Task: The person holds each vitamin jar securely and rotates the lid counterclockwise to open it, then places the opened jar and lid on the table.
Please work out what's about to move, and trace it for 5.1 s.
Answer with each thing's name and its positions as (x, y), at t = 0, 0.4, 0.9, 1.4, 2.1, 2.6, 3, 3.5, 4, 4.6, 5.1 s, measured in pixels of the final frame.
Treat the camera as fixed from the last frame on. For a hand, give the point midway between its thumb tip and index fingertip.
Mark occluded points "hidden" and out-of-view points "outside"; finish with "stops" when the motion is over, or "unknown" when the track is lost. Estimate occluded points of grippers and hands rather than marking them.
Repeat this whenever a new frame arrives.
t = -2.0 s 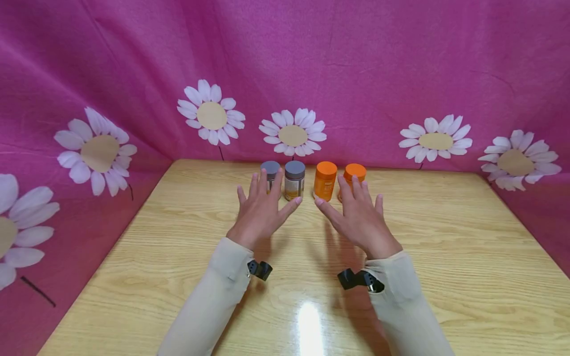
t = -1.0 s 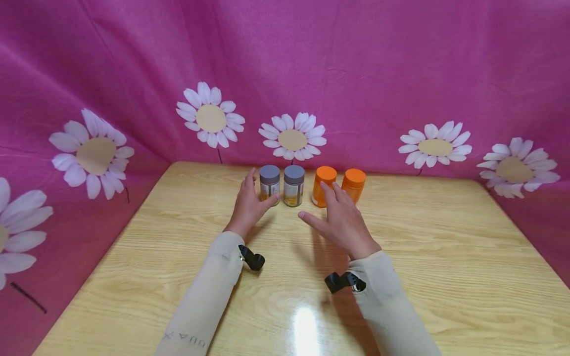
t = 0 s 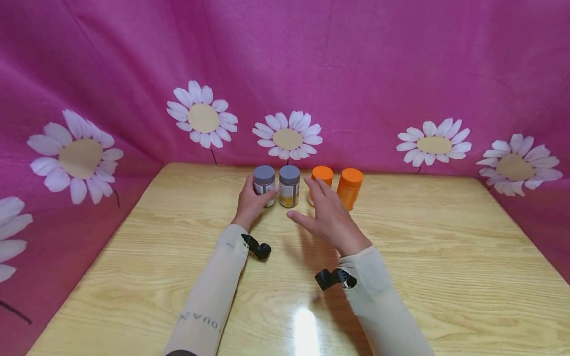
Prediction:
grey vitamin jar with white and yellow label: (265, 190) (263, 195) (270, 208) (289, 218) (306, 225) stops
grey lid with orange and white inside: (264, 173) (262, 178) (272, 189) (297, 202) (316, 208) stops
left hand: (272, 180) (272, 185) (283, 197) (301, 209) (319, 221) stops
right hand: (299, 194) (301, 194) (301, 199) (301, 198) (315, 206) (315, 206) (312, 206) (310, 209) (315, 201) (312, 208) (310, 204)

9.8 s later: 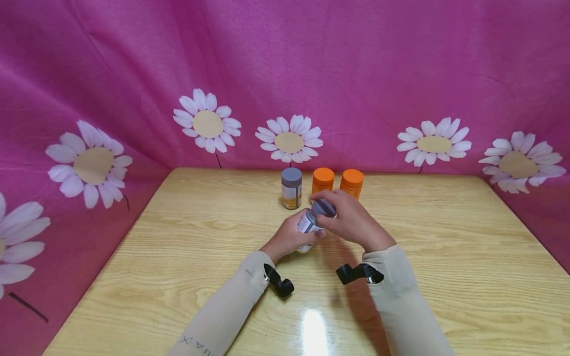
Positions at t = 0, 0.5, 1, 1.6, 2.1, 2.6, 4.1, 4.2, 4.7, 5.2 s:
grey vitamin jar with white and yellow label: (307, 227) (308, 228) (308, 228) (310, 227) (310, 228) (310, 227) (283, 215) (275, 211) (236, 197) (217, 192)
grey lid with orange and white inside: (323, 208) (325, 207) (329, 206) (353, 207) (379, 211) (398, 222) (396, 234) stops
left hand: (325, 221) (325, 221) (324, 220) (324, 221) (324, 220) (324, 221) (296, 204) (285, 199) (246, 186) (227, 183)
right hand: (316, 207) (320, 206) (325, 208) (347, 208) (371, 210) (391, 221) (396, 211) stops

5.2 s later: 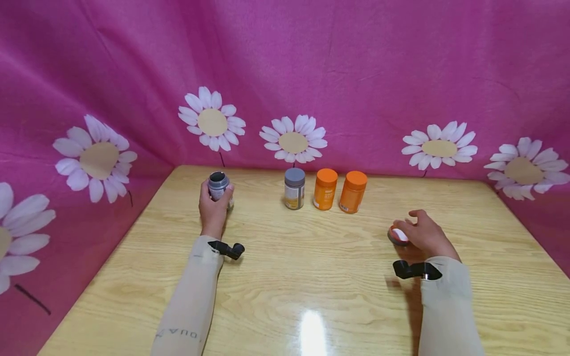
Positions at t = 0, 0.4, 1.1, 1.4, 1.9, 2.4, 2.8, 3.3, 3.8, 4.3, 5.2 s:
grey vitamin jar with white and yellow label: (294, 192) (294, 192) (294, 192) (294, 192) (294, 192) (294, 192) (294, 192) (295, 191) (295, 191) (298, 194) (308, 222)
left hand: (230, 182) (225, 181) (226, 183) (224, 181) (222, 160) (267, 167) (285, 181) (300, 181) (302, 180) (310, 189) (321, 221)
right hand: (400, 215) (400, 215) (399, 215) (397, 215) (397, 206) (388, 189) (370, 182) (331, 178) (323, 182) (320, 184) (314, 206)

